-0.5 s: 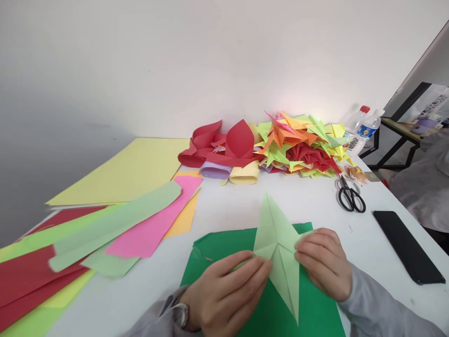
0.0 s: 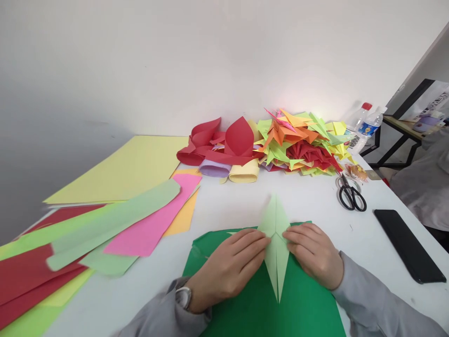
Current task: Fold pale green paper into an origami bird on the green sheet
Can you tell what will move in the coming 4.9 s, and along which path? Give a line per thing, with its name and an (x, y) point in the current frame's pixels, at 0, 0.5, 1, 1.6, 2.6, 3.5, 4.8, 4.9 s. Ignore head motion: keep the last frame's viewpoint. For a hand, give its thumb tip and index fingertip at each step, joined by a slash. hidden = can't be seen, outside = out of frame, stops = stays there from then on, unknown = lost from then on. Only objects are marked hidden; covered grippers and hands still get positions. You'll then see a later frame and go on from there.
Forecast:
pale green origami paper: (276, 240) (278, 249) (275, 241) (278, 241) (274, 242) (275, 241) (277, 247) (277, 247)
left hand: (260, 257)/(271, 252) (261, 250)/(267, 238) (254, 243)/(261, 248) (259, 262)/(269, 257) (259, 252)/(261, 256) (265, 252)/(266, 249) (265, 252)/(268, 254) (263, 248)/(268, 249)
right hand: (290, 245)/(286, 251) (292, 247)/(289, 236) (295, 241)/(290, 247) (298, 243)/(289, 242) (291, 241)/(282, 241) (288, 247)/(282, 243) (289, 242)/(287, 249) (289, 242)/(286, 247)

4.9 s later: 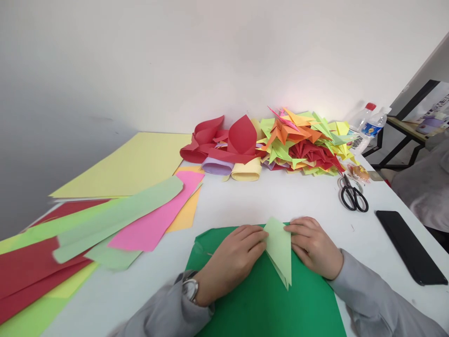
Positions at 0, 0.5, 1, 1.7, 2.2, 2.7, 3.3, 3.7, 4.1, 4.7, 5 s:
pale green origami paper: (279, 245) (278, 242) (281, 252) (277, 245) (278, 244) (280, 243) (276, 234) (275, 230) (276, 229) (278, 231) (279, 235)
left hand: (264, 246)/(269, 247) (261, 241)/(272, 225) (260, 240)/(273, 231) (266, 243)/(268, 244) (266, 257)/(274, 246) (273, 266)/(279, 252) (282, 272)/(283, 252) (264, 261)/(284, 246) (272, 258)/(282, 246) (266, 261)/(277, 252) (264, 261)/(275, 253)
right hand: (291, 240)/(287, 246) (292, 239)/(285, 230) (297, 235)/(285, 222) (289, 238)/(284, 240) (292, 240)/(283, 242) (299, 236)/(288, 240) (294, 249)/(281, 245) (294, 252)/(280, 245) (288, 258)/(278, 243) (288, 244)/(285, 217) (281, 267)/(273, 229)

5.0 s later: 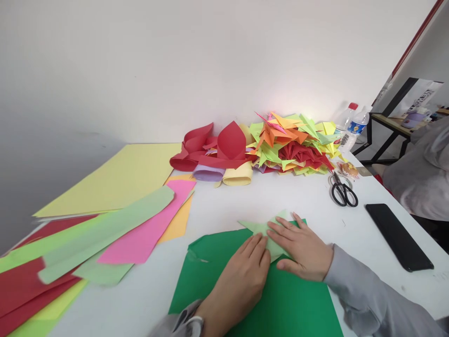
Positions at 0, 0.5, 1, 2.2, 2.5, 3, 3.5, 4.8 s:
pale green origami paper: (272, 236) (272, 231) (269, 235) (273, 244) (271, 246) (264, 249) (263, 249) (266, 244)
left hand: (258, 263)/(269, 254) (256, 252)/(266, 246) (259, 236)/(247, 246) (265, 246)/(249, 254) (260, 249)/(248, 257) (249, 263)/(253, 244) unknown
right hand: (275, 267)/(266, 230) (293, 225)/(280, 211) (292, 223)/(291, 214) (290, 223)/(293, 226) (293, 225)/(287, 221) (276, 257)/(266, 249) (276, 256)/(267, 252) (283, 267)/(267, 239)

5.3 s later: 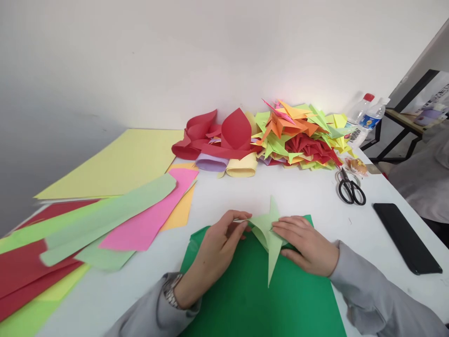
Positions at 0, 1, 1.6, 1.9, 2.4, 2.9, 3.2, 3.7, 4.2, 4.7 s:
pale green origami paper: (269, 232) (271, 229) (279, 231) (279, 231) (283, 234) (281, 242) stops
left hand: (247, 220)/(250, 219) (280, 243)/(252, 207) (276, 241)/(259, 211) (270, 238)/(263, 212) (263, 249)/(289, 236) (256, 248)/(281, 244) (264, 261)/(282, 250) (267, 256)/(271, 257) (262, 241)/(273, 238) (271, 241)/(274, 235)
right hand: (284, 250)/(270, 232) (284, 252)/(273, 229) (286, 234)/(280, 234) (282, 236)/(281, 239) (280, 234)/(299, 244) (300, 228)/(298, 236) (288, 252)/(286, 250) (289, 253)/(286, 250) (291, 231)/(282, 231) (288, 232)/(281, 234)

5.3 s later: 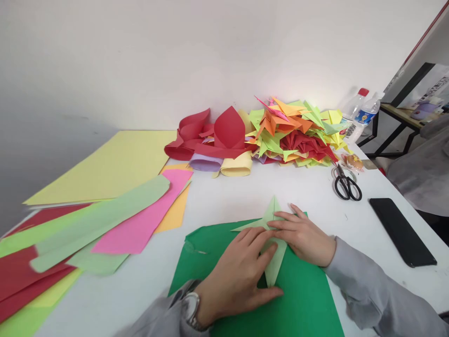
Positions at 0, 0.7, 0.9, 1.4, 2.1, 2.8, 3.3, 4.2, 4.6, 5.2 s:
left hand: (281, 287)/(278, 251) (264, 244)/(270, 250) (262, 241)/(267, 251) (263, 259)/(272, 256) (252, 245)/(262, 245) (258, 238)/(261, 245) (259, 238)/(259, 246) (263, 230)/(260, 232) stops
right hand: (287, 235)/(266, 235) (283, 241)/(273, 236) (284, 237)/(273, 235) (281, 240)/(272, 236) (286, 236)/(269, 239) (294, 241)/(281, 253) (279, 245)/(282, 250) (279, 243)/(282, 248) (278, 244)/(280, 245) (281, 242)/(272, 243)

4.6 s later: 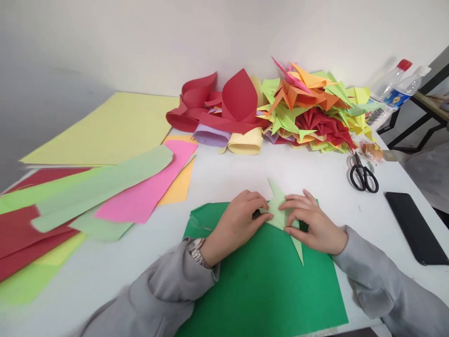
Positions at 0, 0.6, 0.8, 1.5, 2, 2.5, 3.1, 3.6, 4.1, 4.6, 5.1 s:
left hand: (271, 216)/(269, 215) (269, 214)/(266, 217) (270, 214)/(267, 217) (270, 211)/(267, 216) (271, 213)/(267, 214) (268, 208)/(267, 203) (277, 246)/(277, 227) (278, 252)/(282, 232) (278, 251)/(284, 231) (281, 255)/(285, 231) (282, 254)/(281, 233)
right hand: (287, 228)/(289, 230) (290, 227)/(280, 226) (289, 226)/(281, 227) (290, 228)/(282, 223) (289, 229)/(278, 231) (289, 229)/(277, 233) (289, 230)/(277, 233) (289, 228)/(279, 222) (289, 228)/(278, 221) (289, 227)/(275, 222) (288, 231)/(274, 228)

